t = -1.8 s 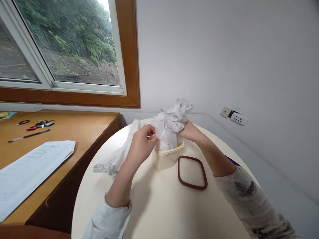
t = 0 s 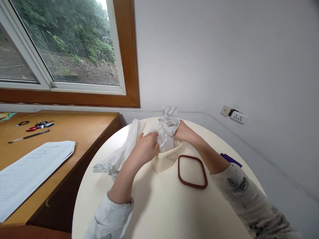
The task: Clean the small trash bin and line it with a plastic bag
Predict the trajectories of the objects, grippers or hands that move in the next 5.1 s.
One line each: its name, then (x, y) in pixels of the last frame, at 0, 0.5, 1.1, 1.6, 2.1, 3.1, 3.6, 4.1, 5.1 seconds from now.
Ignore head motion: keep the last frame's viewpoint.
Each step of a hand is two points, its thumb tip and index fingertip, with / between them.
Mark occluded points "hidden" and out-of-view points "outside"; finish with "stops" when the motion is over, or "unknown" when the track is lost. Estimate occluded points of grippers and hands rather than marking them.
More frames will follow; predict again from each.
white plastic bag: (167, 128) (157, 132) (156, 136) (161, 140) (160, 139) (163, 123) (162, 128) (155, 126) (170, 158)
small cream trash bin: (166, 157) (165, 156) (163, 157) (160, 156) (161, 156) (170, 151) stops
left hand: (155, 142)/(160, 141) (155, 147)/(154, 152) (155, 146)/(157, 149) (152, 142)/(154, 145) (152, 139)/(156, 143) (162, 130)/(162, 131) (161, 136)/(161, 132) (145, 124)/(143, 128) (168, 155)/(174, 139)
right hand: (167, 130)/(164, 130) (160, 141)/(157, 141) (158, 146)/(156, 146) unknown

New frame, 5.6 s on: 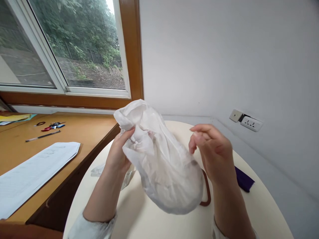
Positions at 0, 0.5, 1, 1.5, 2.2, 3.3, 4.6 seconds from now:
white plastic bag: (158, 168) (154, 163) (151, 142) (155, 141) (156, 163) (155, 156) (159, 163)
right hand: (194, 134)/(189, 132) (168, 154)/(169, 157) (190, 136)/(186, 133) (188, 133)/(182, 125) (158, 154)/(165, 132) (202, 135)/(203, 124) (171, 145)/(169, 129)

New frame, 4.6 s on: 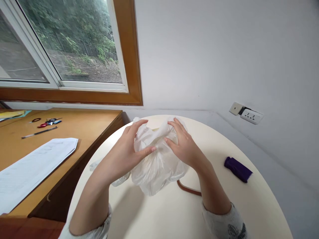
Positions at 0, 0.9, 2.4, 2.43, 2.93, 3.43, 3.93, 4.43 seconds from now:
white plastic bag: (157, 157) (154, 149) (159, 156) (159, 157) (161, 161) (162, 159) stops
left hand: (154, 146)/(148, 123) (127, 132)/(116, 140) (148, 153)/(149, 159) (148, 153)/(149, 159) (146, 175)/(149, 181) unknown
right hand: (169, 138)/(168, 122) (185, 137)/(181, 128) (182, 147)/(181, 152) (183, 147)/(181, 152) (193, 164)/(192, 169) (188, 163)/(188, 167) (187, 132)/(186, 137) (175, 140)/(178, 146)

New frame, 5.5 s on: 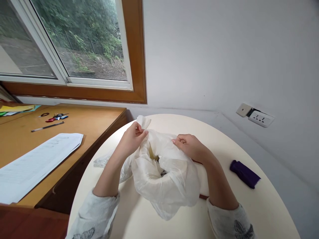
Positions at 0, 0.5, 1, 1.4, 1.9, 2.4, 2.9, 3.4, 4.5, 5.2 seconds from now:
left hand: (148, 131)/(142, 134) (154, 136)/(154, 134) (154, 139)/(155, 143) (153, 139)/(152, 145) (150, 136)/(148, 142) (142, 137)/(135, 145) (152, 157)/(134, 164) (146, 148)/(133, 153) (132, 148)/(118, 150) (141, 151)/(138, 148)
right hand: (175, 140)/(183, 148) (177, 138)/(187, 143) (190, 131)/(195, 139) (176, 141)/(177, 144) (176, 136)/(177, 143) (176, 143)/(186, 149) (178, 141)/(191, 144) (184, 135)/(195, 141) (188, 166)/(190, 169) (182, 155)/(181, 158)

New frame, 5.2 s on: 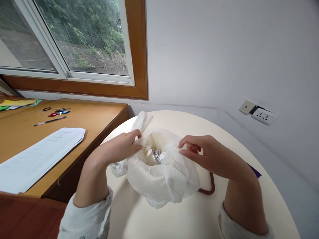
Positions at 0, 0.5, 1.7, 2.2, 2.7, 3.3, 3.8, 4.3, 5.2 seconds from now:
white plastic bag: (162, 168) (169, 162) (173, 160) (172, 158) (176, 158) (174, 150) stops
small cream trash bin: (158, 161) (164, 152) (166, 148) (168, 147) (168, 147) (170, 139) stops
left hand: (142, 145)/(140, 143) (154, 131)/(149, 132) (151, 158)/(147, 160) (144, 156)/(137, 152) (171, 157)/(155, 160) (166, 141)/(160, 148) (159, 148)/(156, 151) (154, 149)/(152, 150) (166, 136)/(170, 136)
right hand: (184, 151)/(183, 153) (185, 137)/(195, 146) (188, 135)/(198, 140) (189, 133)/(201, 139) (188, 132)/(199, 139) (185, 131)/(192, 141) (190, 136)/(199, 140) (192, 139)/(200, 139) (173, 137)/(173, 139)

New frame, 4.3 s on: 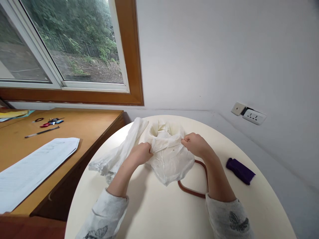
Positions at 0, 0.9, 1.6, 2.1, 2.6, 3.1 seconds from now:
white plastic bag: (168, 153) (167, 155) (170, 166) (172, 170) (175, 169) (168, 162)
small cream trash bin: (165, 142) (165, 143) (166, 152) (169, 158) (171, 156) (166, 151)
left hand: (150, 155)/(148, 156) (161, 141)/(165, 141) (159, 159)/(158, 167) (158, 173)/(160, 181) (159, 167)/(159, 173) (151, 149)/(155, 155)
right hand: (186, 143)/(193, 143) (168, 142)/(168, 144) (175, 137)/(168, 136) (176, 140)/(170, 133) (180, 136)/(178, 134) (184, 136)/(179, 140)

